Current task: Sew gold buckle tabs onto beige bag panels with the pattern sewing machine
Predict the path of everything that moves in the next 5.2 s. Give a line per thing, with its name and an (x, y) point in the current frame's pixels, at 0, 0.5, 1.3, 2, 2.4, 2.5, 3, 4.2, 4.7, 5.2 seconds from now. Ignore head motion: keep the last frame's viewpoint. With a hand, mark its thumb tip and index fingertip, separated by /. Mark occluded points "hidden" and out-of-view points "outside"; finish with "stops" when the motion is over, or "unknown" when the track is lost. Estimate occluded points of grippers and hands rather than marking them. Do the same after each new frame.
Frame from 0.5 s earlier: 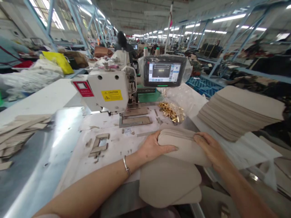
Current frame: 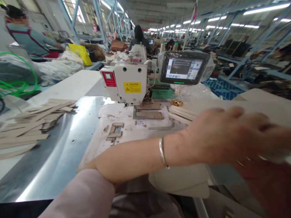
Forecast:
small stack of beige panels: (196, 120) (180, 157) (156, 163) (152, 161) (152, 161) (153, 158) (155, 153) (157, 150) stops
beige bag panel: hidden hidden (158, 162) (161, 156) (149, 143) (159, 149) (184, 114) (153, 116) stops

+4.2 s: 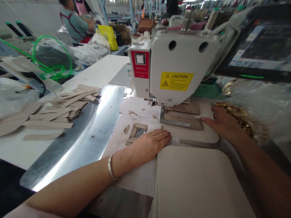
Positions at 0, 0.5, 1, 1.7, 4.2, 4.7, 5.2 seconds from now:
beige tab with gold buckle: hidden hidden hidden hidden (195, 121) (195, 126) (188, 117)
left hand: (164, 146)/(172, 140) (163, 145)/(172, 139) (162, 144)/(172, 139) (162, 144)/(172, 139) (195, 128)/(198, 117) (191, 128)/(189, 128) (188, 132)/(184, 116)
right hand: (206, 118)/(213, 108) (222, 148)/(208, 139) (223, 153)/(208, 138) (224, 156)/(208, 141) (203, 130)/(192, 119) (198, 129)/(200, 132) unknown

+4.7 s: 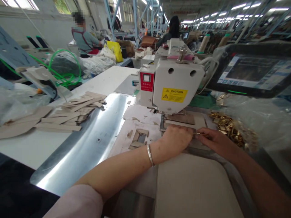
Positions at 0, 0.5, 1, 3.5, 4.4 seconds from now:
beige tab with gold buckle: (192, 133) (186, 125) (186, 125) (195, 127) (185, 124)
left hand: (188, 134)/(187, 135) (186, 139)/(183, 124) (184, 138)/(182, 124) (193, 138)/(196, 128) (170, 133)/(166, 124)

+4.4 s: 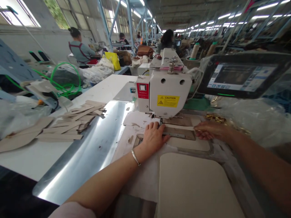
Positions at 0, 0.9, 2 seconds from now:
beige tab with gold buckle: (182, 127) (161, 125) (177, 124)
left hand: (169, 136)/(165, 127) (149, 133)/(145, 125) (161, 138)/(159, 129)
right hand: (193, 129)/(195, 130) (172, 127)/(173, 129) (188, 126)/(190, 127)

